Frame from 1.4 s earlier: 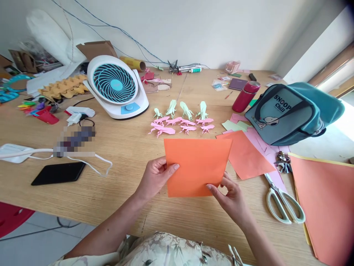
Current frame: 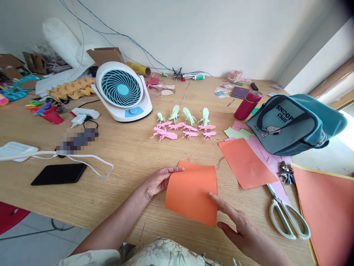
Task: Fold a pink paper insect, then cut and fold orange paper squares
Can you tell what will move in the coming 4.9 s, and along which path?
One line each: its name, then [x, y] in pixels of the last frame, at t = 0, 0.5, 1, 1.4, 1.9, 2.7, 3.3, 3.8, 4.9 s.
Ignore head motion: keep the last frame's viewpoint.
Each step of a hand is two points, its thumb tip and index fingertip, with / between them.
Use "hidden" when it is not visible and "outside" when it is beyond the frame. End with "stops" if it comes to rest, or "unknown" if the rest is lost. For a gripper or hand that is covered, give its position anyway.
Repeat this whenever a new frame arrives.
orange paper sheet: [193, 191] [199, 194] [196, 196] [198, 188] [204, 187] [205, 191] [207, 197] [206, 197] [204, 199]
left hand: [178, 173]/[183, 170] [183, 183]/[187, 173] [177, 185]/[188, 168] [179, 181]/[192, 171] [193, 185]/[197, 177] [195, 186]/[193, 190] [193, 186]/[191, 191] [190, 184]/[183, 182] [190, 184]/[184, 190]
right hand: [222, 223]/[213, 196] [212, 209]/[205, 192] [216, 214]/[204, 202] [221, 204]/[212, 202] [223, 197]/[216, 193] [222, 192]/[224, 191] [224, 191]/[225, 197] stops

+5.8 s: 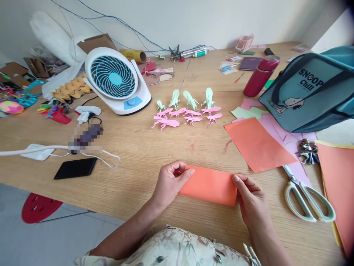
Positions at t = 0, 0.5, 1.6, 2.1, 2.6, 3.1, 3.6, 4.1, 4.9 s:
orange paper sheet: [209, 185] [208, 188] [209, 206] [208, 201] stops
left hand: [194, 170]/[186, 179] [194, 170]/[187, 178] [195, 180]/[192, 185] [194, 178]/[188, 181] [194, 178]/[189, 181] [193, 176]/[189, 180] [194, 175]/[190, 179] [194, 176]/[189, 179] [201, 182]/[203, 182]
right hand: [234, 178]/[234, 180] [233, 183]/[233, 185] [231, 202]/[233, 208] [229, 198]/[232, 205] [230, 199]/[232, 204] [230, 197]/[234, 205] [231, 197]/[230, 195] stops

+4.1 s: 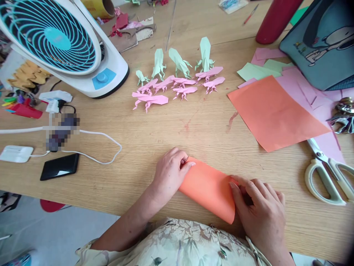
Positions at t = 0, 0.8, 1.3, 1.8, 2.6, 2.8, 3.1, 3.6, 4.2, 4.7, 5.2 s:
left hand: [190, 163]/[184, 168] [198, 172]/[201, 170] [210, 204]/[214, 176] [211, 211]/[213, 175] [210, 215]/[215, 176] [212, 216]/[218, 177] [205, 192]/[219, 177] [199, 182]/[217, 177] [208, 196]/[215, 178] [206, 212]/[212, 173] [199, 217]/[213, 176]
right hand: [235, 185]/[232, 181] [235, 184]/[231, 183] [245, 198]/[234, 186] [243, 200]/[232, 184] [237, 201]/[233, 181] [237, 202]/[234, 182] [238, 201]/[232, 184] [242, 200]/[231, 184] [227, 197]/[216, 177] [215, 207]/[213, 180] [212, 227]/[201, 195]

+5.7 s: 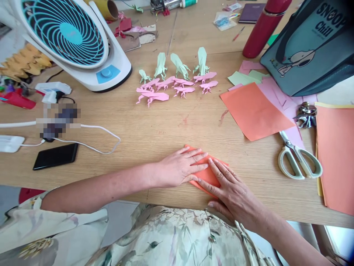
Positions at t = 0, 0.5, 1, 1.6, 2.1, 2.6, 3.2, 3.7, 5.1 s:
left hand: [198, 178]/[208, 165] [210, 164]/[206, 163] [207, 171]/[206, 163] [208, 174]/[205, 164] [207, 174]/[205, 164] [207, 173]/[206, 163] [206, 173]/[208, 162] [200, 187]/[202, 168] [188, 217]/[182, 174]
right hand: [208, 201]/[196, 179] [209, 200]/[197, 180] [207, 202]/[199, 180] [207, 207]/[198, 187] [201, 202]/[193, 183] [208, 210]/[203, 192] [227, 185]/[219, 167] [212, 166]/[201, 151] [212, 167]/[197, 154]

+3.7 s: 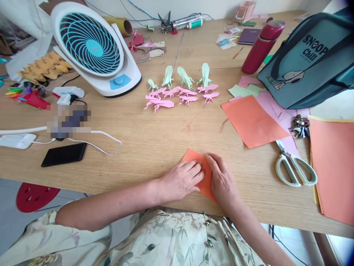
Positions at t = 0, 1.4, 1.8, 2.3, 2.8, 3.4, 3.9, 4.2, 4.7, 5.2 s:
orange paper sheet: [202, 175] [199, 175] [199, 175] [201, 173] [207, 193] [192, 158] [210, 174] [215, 166] [219, 144] [211, 143]
left hand: [200, 190]/[203, 172] [188, 220]/[184, 177] [189, 216]/[180, 175] [192, 217]/[194, 183] [184, 209]/[190, 195] [208, 180]/[203, 184] [194, 153]/[191, 158] [193, 137]/[199, 138] [215, 151]/[216, 149] [207, 146]/[207, 146]
right hand: [212, 170]/[203, 155] [213, 171]/[199, 158] [215, 171]/[200, 157] [207, 204]/[203, 183] [226, 227]/[213, 214] [220, 193]/[213, 189] [235, 179]/[232, 183] [240, 165]/[238, 170] [241, 153]/[234, 158] [226, 162]/[222, 169]

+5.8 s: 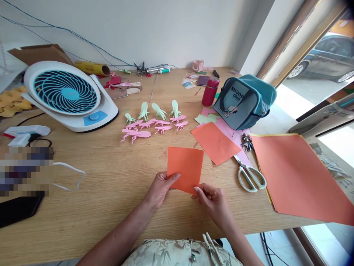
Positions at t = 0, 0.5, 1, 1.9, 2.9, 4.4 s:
orange paper sheet: [185, 169] [167, 156] [163, 154] [162, 156] stops
white-handled scissors: [247, 172] [245, 172] [232, 180] [193, 203] [194, 198] [193, 201]
left hand: [182, 175]/[184, 174] [165, 162]/[166, 162] [160, 162]/[163, 161] [157, 164]/[163, 160] [162, 165]/[165, 163] [165, 168]/[167, 166]
right hand: [195, 188]/[195, 200] [244, 175]/[249, 172] unknown

